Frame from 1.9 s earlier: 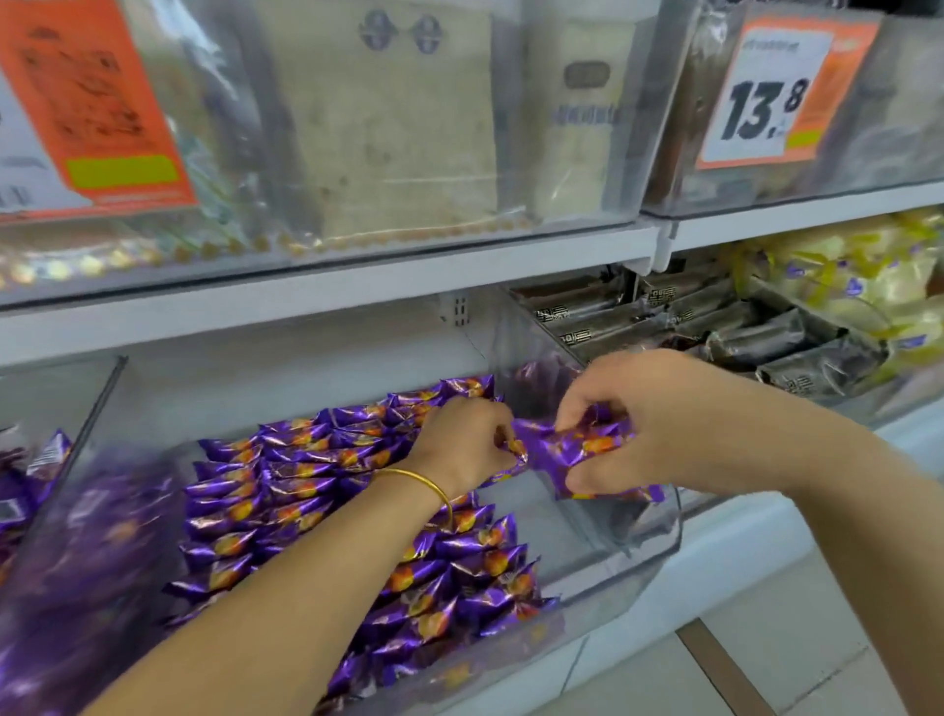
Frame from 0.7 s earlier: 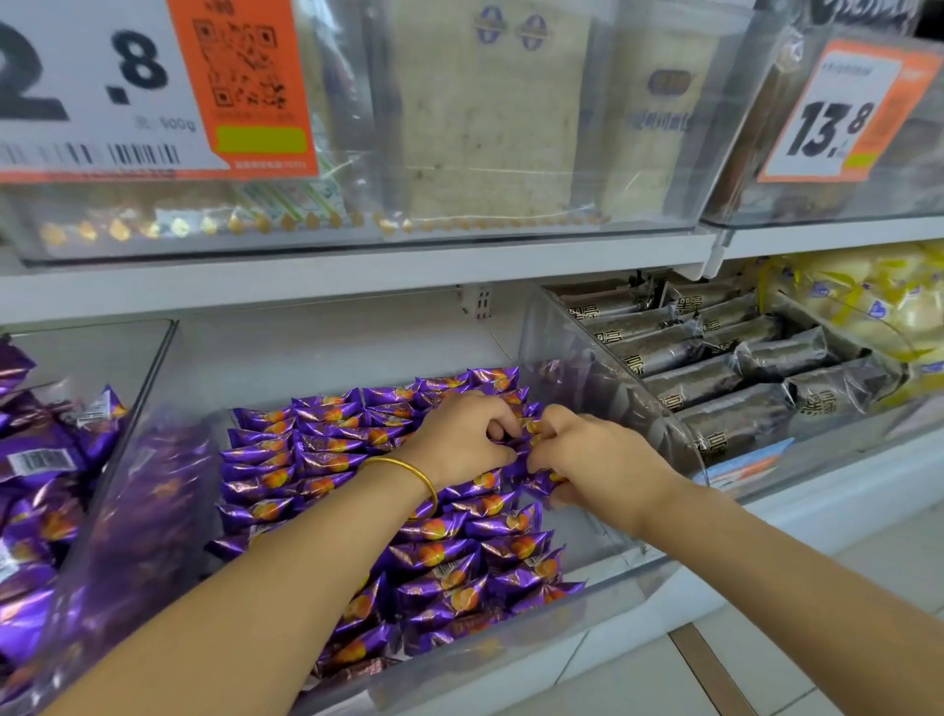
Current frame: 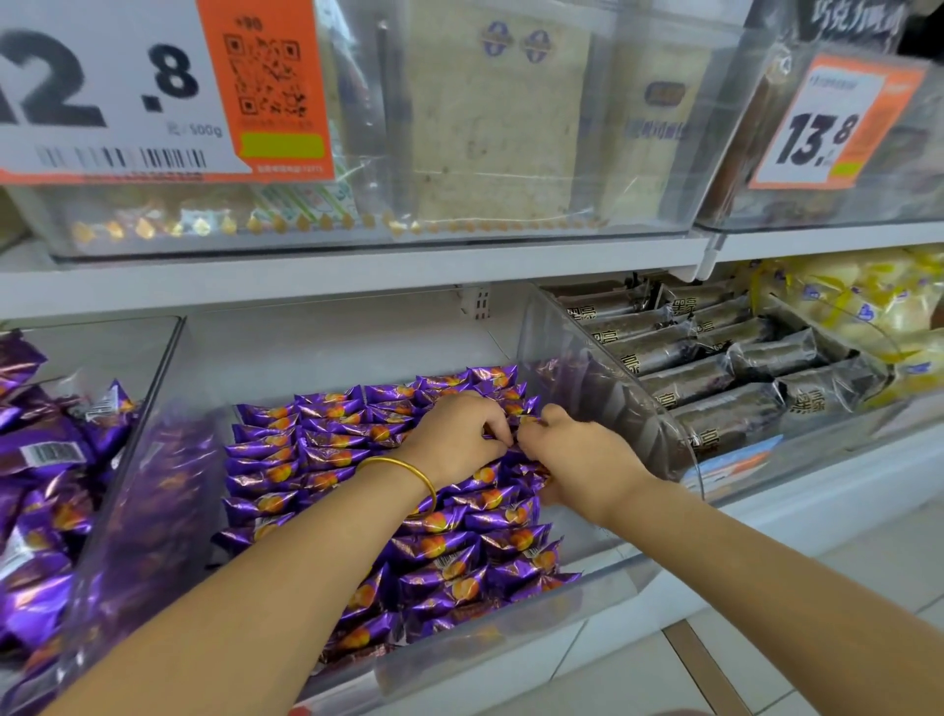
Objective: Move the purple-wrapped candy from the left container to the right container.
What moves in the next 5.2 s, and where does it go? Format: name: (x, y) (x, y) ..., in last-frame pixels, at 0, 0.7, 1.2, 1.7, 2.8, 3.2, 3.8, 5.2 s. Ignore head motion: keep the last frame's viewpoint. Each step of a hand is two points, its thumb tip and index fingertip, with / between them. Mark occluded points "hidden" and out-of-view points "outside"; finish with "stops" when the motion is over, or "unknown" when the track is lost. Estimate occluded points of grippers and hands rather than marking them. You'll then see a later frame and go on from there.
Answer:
left hand: (506, 437)/(515, 432) (376, 437)/(394, 424) (147, 481)/(143, 372) (179, 444)/(178, 401) outside outside outside outside
right hand: (549, 469)/(523, 431) (427, 458)/(428, 441) (207, 427)/(185, 417) (212, 407)/(196, 390) (11, 442)/(21, 400) outside outside outside

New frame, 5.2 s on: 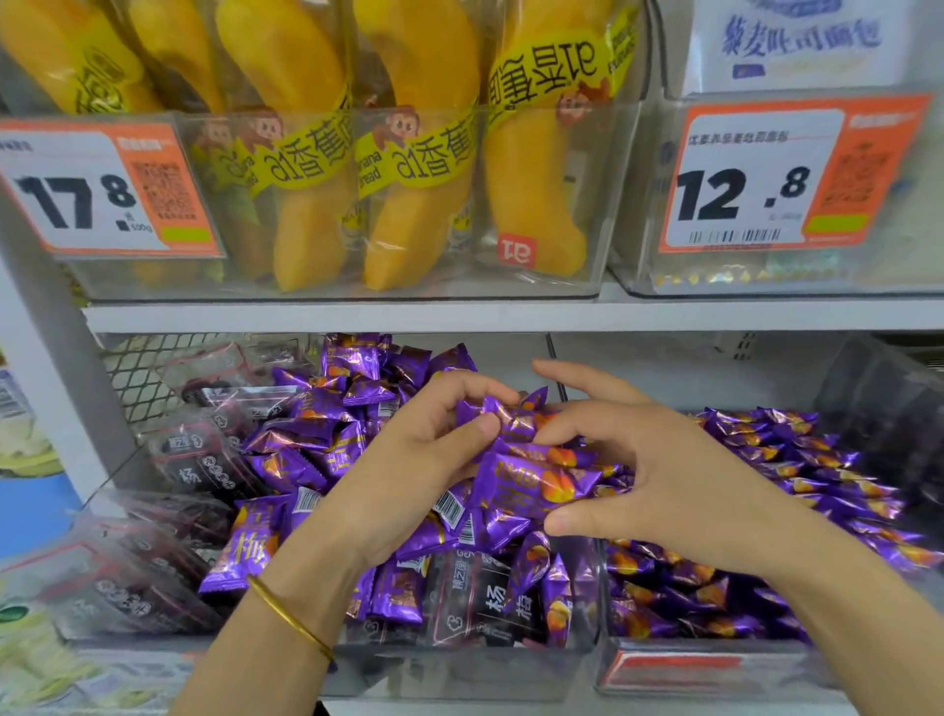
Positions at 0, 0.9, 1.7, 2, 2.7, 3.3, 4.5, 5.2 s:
bunch of purple candies: (524, 469) outside outside outside outside hidden hidden hidden
bunch of purple candies: hidden hidden hidden hidden hidden hidden (456, 453) (500, 393)
left hand: (500, 420)/(519, 400) (923, 509)/(936, 490) (914, 556)/(920, 546) (937, 563)/(937, 543) (932, 552)/(933, 543) (731, 452)/(757, 449) (456, 449)/(478, 412) (433, 451)/(431, 421)
right hand: (535, 534)/(520, 460) outside outside outside outside (805, 491)/(785, 479) (466, 425)/(436, 385) (512, 373)/(511, 354)

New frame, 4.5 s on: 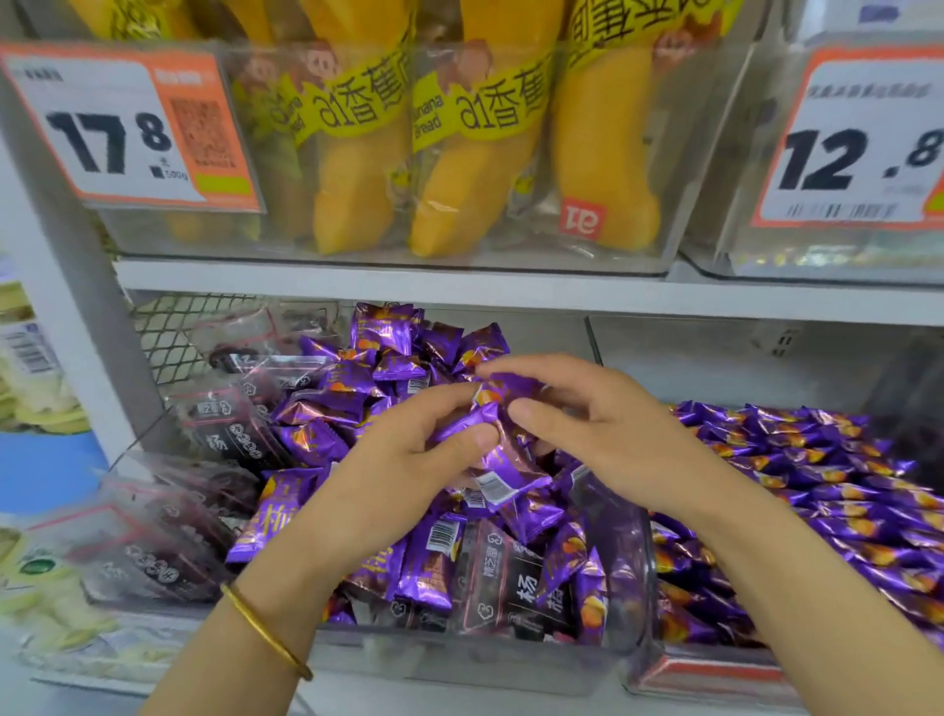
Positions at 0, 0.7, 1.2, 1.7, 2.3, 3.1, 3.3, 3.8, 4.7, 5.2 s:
bunch of purple candies: (494, 435) (542, 374) (509, 408) (573, 389) (544, 409) (575, 413) (615, 390) (642, 374) (627, 396) (628, 390)
left hand: (493, 432)/(518, 394) (471, 432)/(470, 400) (497, 450)/(474, 350) (497, 487)/(523, 444) (476, 384)/(508, 396) (564, 439)/(537, 356) (615, 418)/(545, 344) (542, 412)/(546, 366) (511, 395)/(517, 355) (582, 489)/(572, 433)
right hand: (505, 407)/(476, 362) (557, 355)/(556, 334) (537, 393)/(524, 381) (607, 365)/(595, 361) (600, 383)/(566, 363) (573, 471)/(548, 363) (624, 441)/(604, 368) (633, 398)/(632, 362) (621, 411)/(636, 380) (643, 378)/(653, 338)

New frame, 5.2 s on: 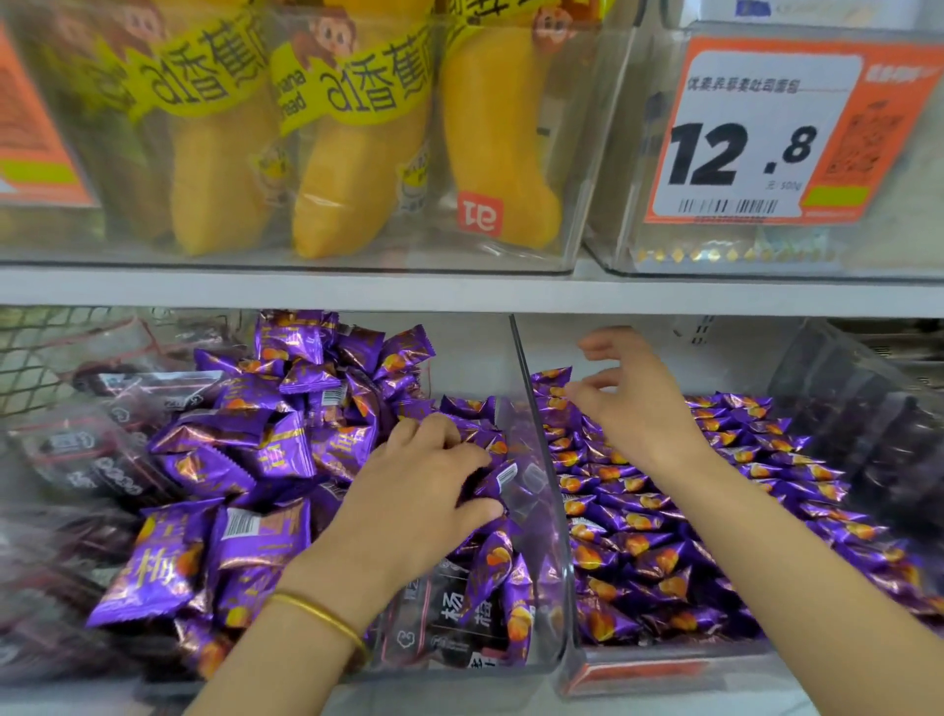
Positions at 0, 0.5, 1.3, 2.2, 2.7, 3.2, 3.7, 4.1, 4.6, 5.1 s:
bunch of purple candies: hidden hidden (444, 486) (455, 426) (490, 431) (563, 396) (548, 387) (538, 391) (549, 374) (543, 435)
purple-wrapped candy: (491, 561) (491, 561) (491, 561) (491, 561) (491, 561) (493, 550) (473, 448) (463, 427) stops
left hand: (509, 494)/(499, 436) (476, 500)/(482, 478) (430, 502)/(444, 475) (410, 408)/(444, 410) (478, 462)/(465, 410) (521, 573)/(514, 521) (428, 420)/(457, 425) (450, 437)/(444, 378) (462, 438)/(482, 411) (476, 449)/(461, 367)
right hand: (567, 376)/(575, 335) (511, 442)/(481, 428) (464, 474)/(478, 474) (494, 424)/(514, 394) (482, 462)/(469, 337) (556, 403)/(554, 339) (572, 381)/(550, 368) (559, 385)/(539, 374) (588, 378)/(557, 372) (596, 459)/(542, 398)

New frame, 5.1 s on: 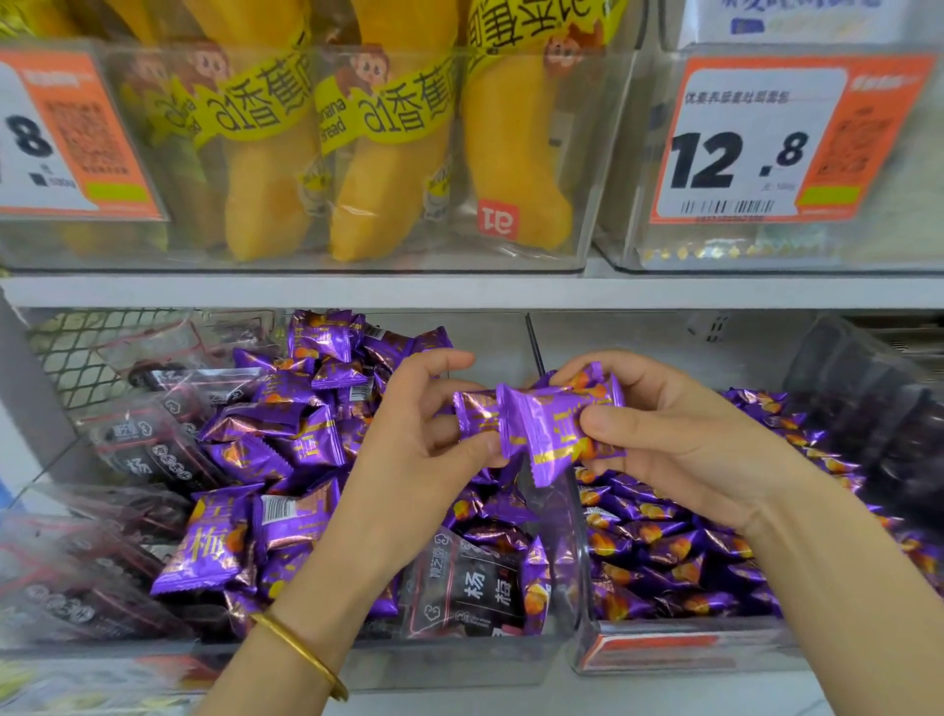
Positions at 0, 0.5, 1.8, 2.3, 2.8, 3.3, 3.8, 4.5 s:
bunch of purple candies: (558, 421) (624, 419) (606, 409) (593, 398) hidden hidden hidden hidden
bunch of purple candies: hidden hidden hidden (504, 434) (489, 388) (509, 409) (499, 407) (574, 383)
left hand: (495, 436)/(481, 360) (463, 412)/(475, 360) (514, 442)/(511, 385) (503, 469)/(502, 418) (498, 403)/(498, 379) (505, 451)/(497, 394) (497, 399)/(479, 399) (485, 389)/(502, 375)
right hand: (606, 437)/(556, 387) (638, 428)/(627, 399) (587, 414)/(582, 378) (587, 388)/(579, 357) (553, 361)/(542, 338) (547, 371)/(555, 359) (471, 439)/(488, 357) (546, 430)/(556, 340)

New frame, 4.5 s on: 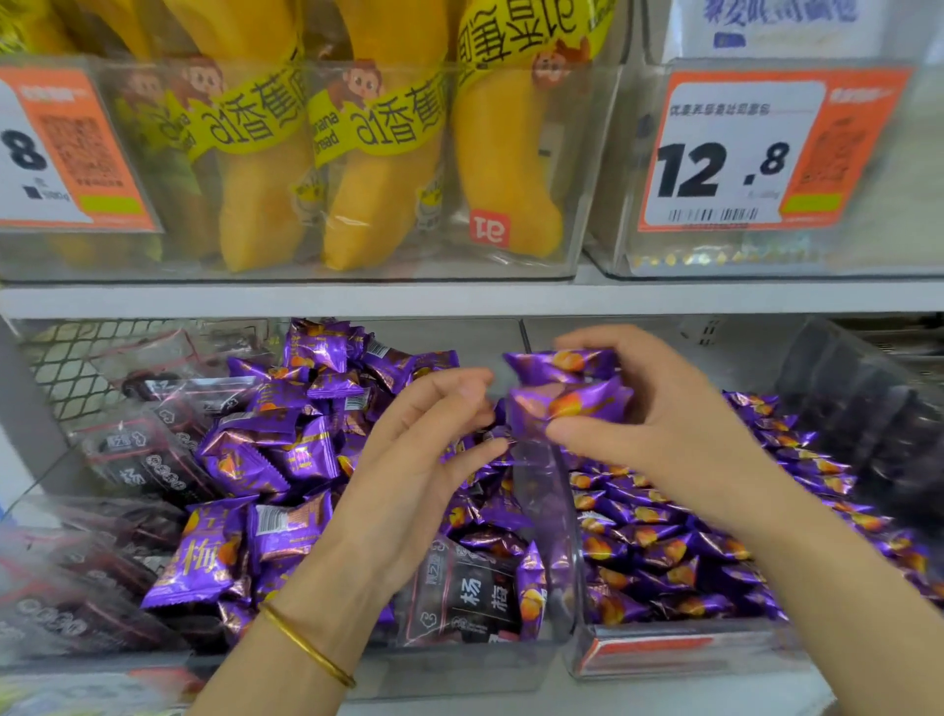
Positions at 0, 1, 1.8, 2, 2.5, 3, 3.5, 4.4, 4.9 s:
bunch of purple candies: (566, 388) (610, 478) (602, 490) (600, 494) (591, 494) (595, 495) (598, 497) (591, 499) (596, 506)
purple-wrapped candy: (531, 592) (531, 592) (531, 592) (531, 592) (531, 592) (531, 592) (532, 589) (505, 540) (504, 523)
left hand: (479, 395)/(496, 381) (473, 422)/(483, 400) (471, 425)/(486, 404) (498, 447)/(510, 428) (525, 519)/(551, 511) (529, 530)/(548, 519) (525, 551)/(550, 536) (491, 496)/(499, 497) (479, 474)/(487, 477)
right hand: (539, 435)/(548, 346) (583, 504)/(609, 421) (583, 511)/(602, 483) (584, 513)/(605, 486) (581, 473)/(613, 478) (585, 499)/(599, 484) (599, 494)/(612, 468) (595, 495)/(603, 487) (598, 487)/(611, 472)

